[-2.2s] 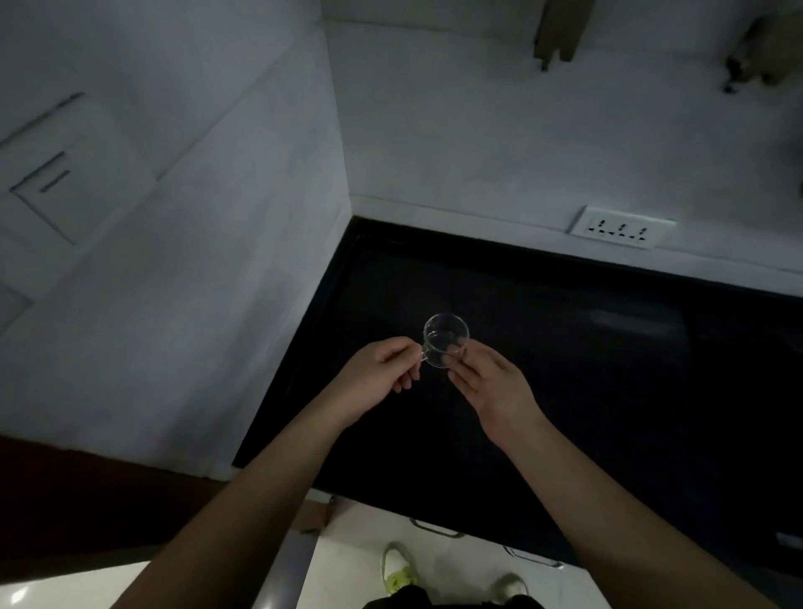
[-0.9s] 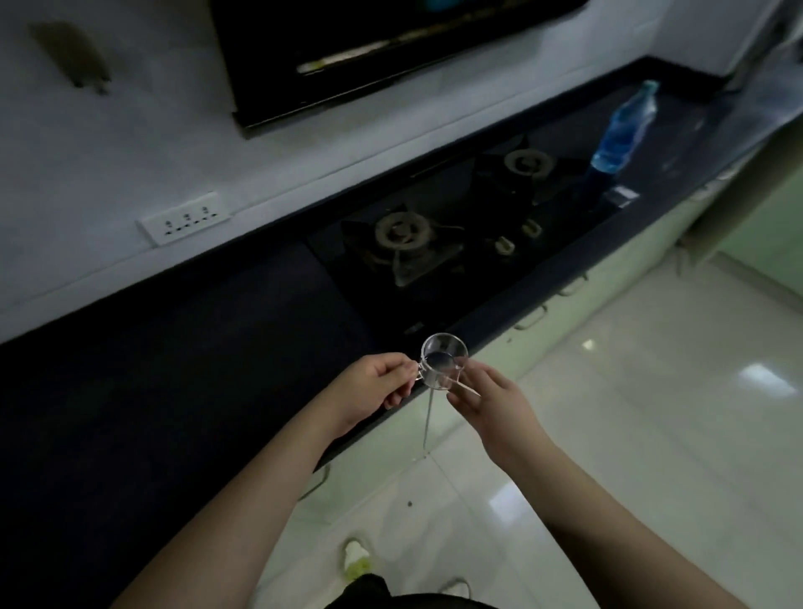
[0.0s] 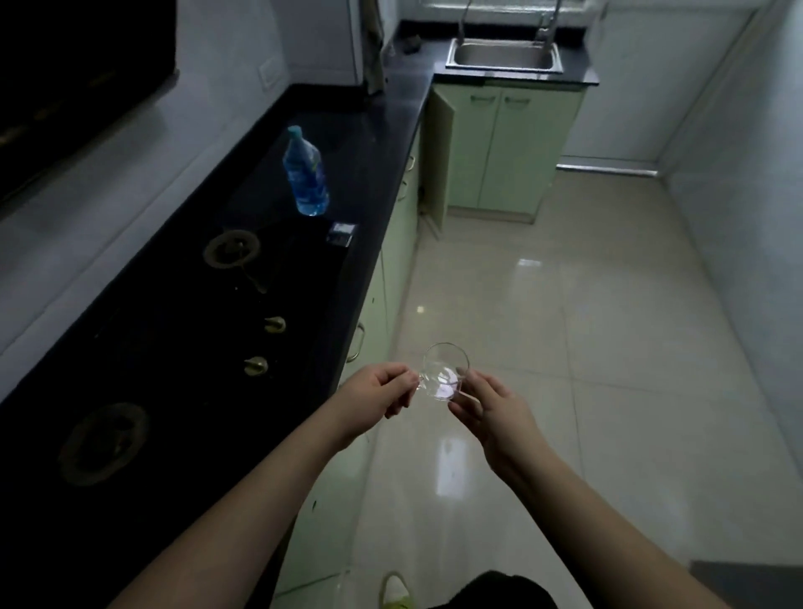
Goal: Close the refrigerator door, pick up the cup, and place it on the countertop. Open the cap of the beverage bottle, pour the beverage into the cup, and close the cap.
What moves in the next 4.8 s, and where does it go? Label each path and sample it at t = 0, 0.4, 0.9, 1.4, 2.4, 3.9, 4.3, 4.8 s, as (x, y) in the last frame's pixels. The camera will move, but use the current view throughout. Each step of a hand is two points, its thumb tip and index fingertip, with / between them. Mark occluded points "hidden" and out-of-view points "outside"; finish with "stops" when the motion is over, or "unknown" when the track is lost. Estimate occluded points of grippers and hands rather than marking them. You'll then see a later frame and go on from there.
small clear glass cup: (443, 370) (497, 285) (529, 205) (494, 147) (431, 85) (338, 127) (335, 132) (336, 137)
left hand: (414, 376)/(408, 400) (472, 292)/(465, 311) (506, 216)/(503, 229) (475, 161)/(475, 167) (419, 103)/(424, 106) (333, 155)/(338, 156) stops
right hand: (462, 372)/(453, 371) (508, 296)/(503, 297) (533, 220)/(528, 223) (501, 159)/(495, 163) (434, 102)/(430, 110) (346, 133)/(339, 136) (341, 140)/(336, 146) (342, 145)/(337, 154)

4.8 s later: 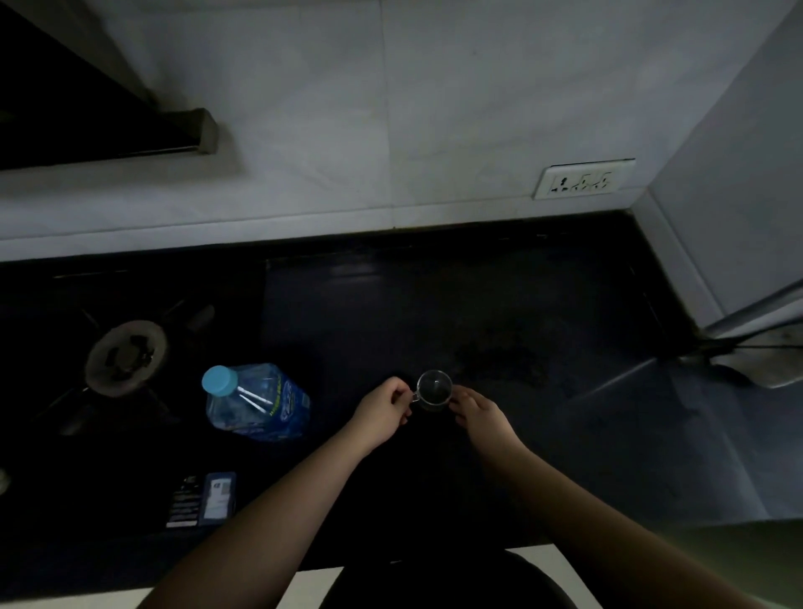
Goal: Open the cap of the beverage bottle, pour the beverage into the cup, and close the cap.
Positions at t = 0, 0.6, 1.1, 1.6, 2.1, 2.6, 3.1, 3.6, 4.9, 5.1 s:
blue plastic beverage bottle: (260, 403) (260, 403) (260, 403) (256, 406) (264, 402) (264, 400) (264, 402) (266, 400) (277, 395) (278, 393)
light blue bottle cap: (220, 380) (220, 380) (220, 381) (221, 381) (221, 381) (211, 377) (213, 382) (214, 387) (306, 383) (328, 431)
left hand: (410, 392)/(414, 398) (341, 429)/(342, 434) (249, 451)/(209, 454) (268, 429)/(237, 372) (265, 433)/(245, 370) (264, 431)/(246, 369) (266, 430)/(249, 373) (265, 432)/(247, 369) (278, 442)/(261, 381) (281, 441)/(267, 381)
right hand: (460, 394)/(447, 388) (382, 339)/(360, 340) (195, 377)/(240, 372) (193, 370)/(247, 384) (203, 395)/(227, 370) (190, 376)/(244, 378) (172, 374)/(244, 385) (216, 391)/(201, 371) (298, 393)/(298, 380) (321, 449)/(326, 422)

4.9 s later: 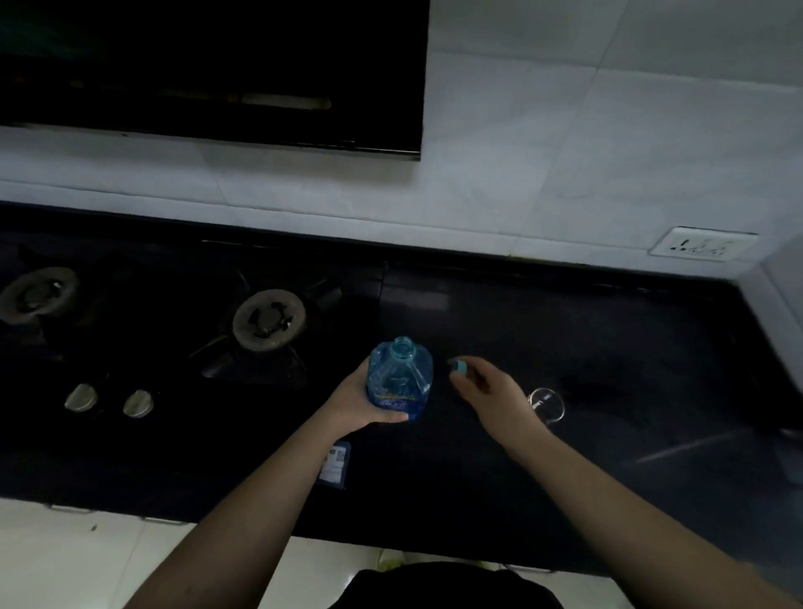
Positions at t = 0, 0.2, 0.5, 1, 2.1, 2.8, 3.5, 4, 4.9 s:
blue plastic beverage bottle: (400, 379) (402, 379) (402, 379) (401, 379) (466, 382) (529, 387) (514, 395) (509, 400) (503, 399)
light blue bottle cap: (459, 368) (458, 419) (437, 462) stops
left hand: (405, 420)/(395, 362) (411, 420)/(397, 365) (411, 420)/(397, 370) (413, 420)/(400, 372) (451, 423)/(441, 373) (498, 425)/(485, 371) (479, 431)/(467, 378) (474, 433)/(464, 380) (471, 433)/(457, 382)
right hand: (451, 375)/(448, 365) (451, 434)/(455, 411) (432, 479)/(428, 449) (432, 463)/(438, 429) (480, 405)/(486, 377) (537, 431)/(540, 392) (520, 446)/(528, 402) (514, 442)/(519, 406) (513, 442)/(515, 404)

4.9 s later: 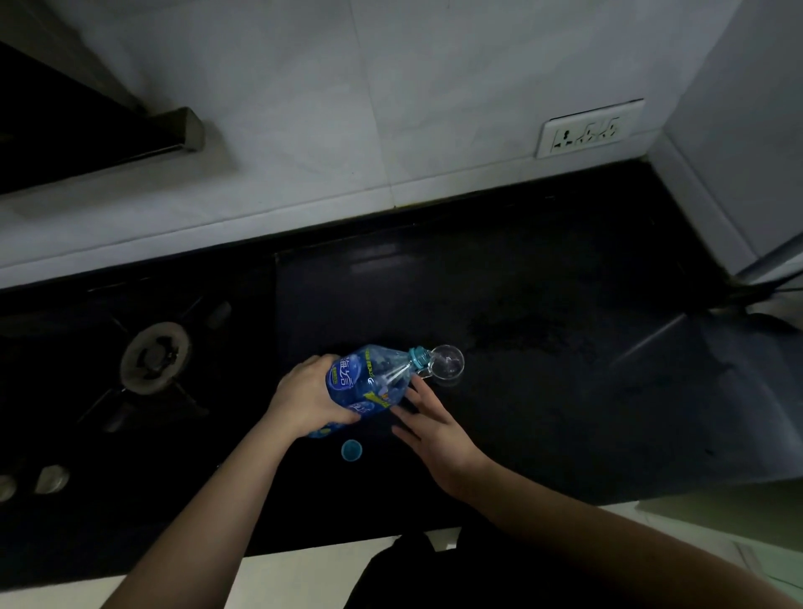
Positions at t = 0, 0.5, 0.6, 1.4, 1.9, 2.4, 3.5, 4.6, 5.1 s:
blue plastic beverage bottle: (366, 383) (362, 382) (361, 383) (359, 383) (360, 384) (353, 376) (291, 386) stops
light blue bottle cap: (351, 450) (351, 450) (351, 450) (351, 450) (351, 450) (351, 450) (348, 451) (234, 366) (250, 368)
left hand: (360, 419)/(347, 367) (355, 418)/(342, 365) (355, 417)/(342, 364) (351, 419)/(340, 366) (351, 420)/(339, 369) (352, 417)/(339, 361) (304, 423)/(292, 378) (300, 426)/(285, 378) (300, 428)/(291, 375)
right hand: (401, 418)/(405, 375) (395, 414)/(402, 372) (396, 415)/(404, 372) (391, 415)/(398, 373) (388, 418)/(398, 377) (389, 408)/(392, 367) (330, 465)/(343, 421) (234, 377)/(212, 349) (263, 384)/(239, 370)

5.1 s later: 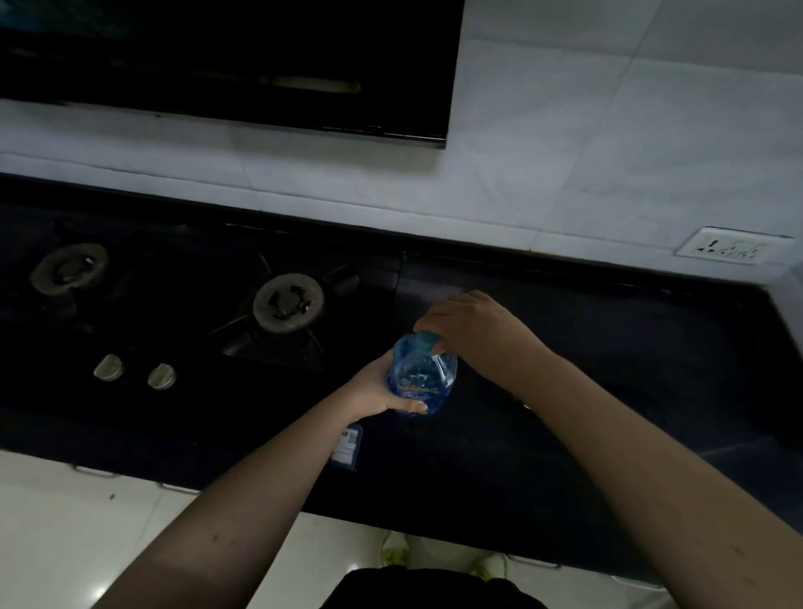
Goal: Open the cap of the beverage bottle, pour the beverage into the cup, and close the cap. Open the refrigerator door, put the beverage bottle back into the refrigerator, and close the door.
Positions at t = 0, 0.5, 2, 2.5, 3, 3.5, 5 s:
left hand: (425, 411)/(419, 361) (426, 412)/(419, 360) (423, 410)/(419, 360) (421, 410)/(418, 363) (418, 412)/(419, 365) (424, 412)/(420, 360) (380, 459)/(345, 410)
right hand: (439, 357)/(424, 338) (426, 340)/(419, 331) (403, 337)/(424, 315) (421, 360)/(427, 335) (409, 343)/(425, 325) (412, 343)/(432, 328) (444, 452)/(451, 429)

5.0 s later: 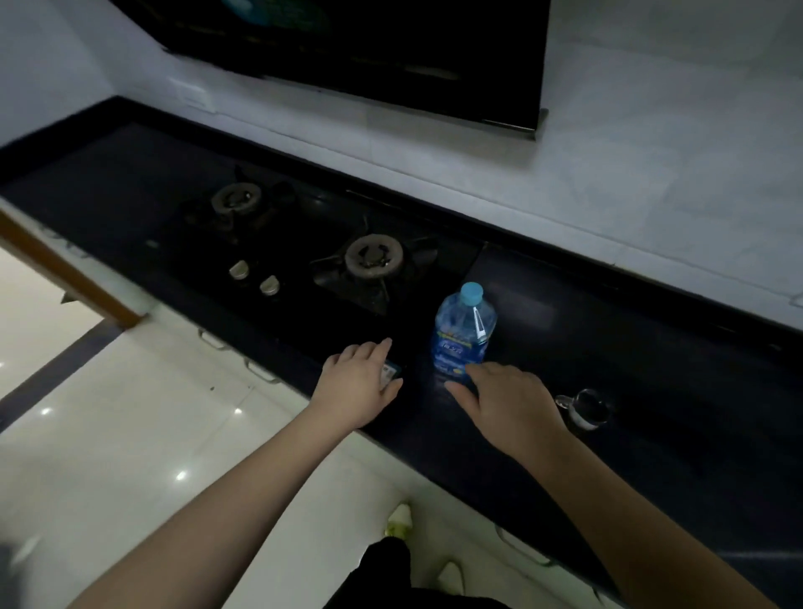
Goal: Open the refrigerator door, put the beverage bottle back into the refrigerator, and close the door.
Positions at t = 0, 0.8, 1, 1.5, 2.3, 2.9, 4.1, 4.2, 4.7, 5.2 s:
left hand: (401, 377)/(386, 334) (82, 566)/(94, 517) outside outside outside unknown
right hand: (450, 380)/(467, 375) (151, 529)/(189, 468) outside/(61, 548) outside outside outside unknown

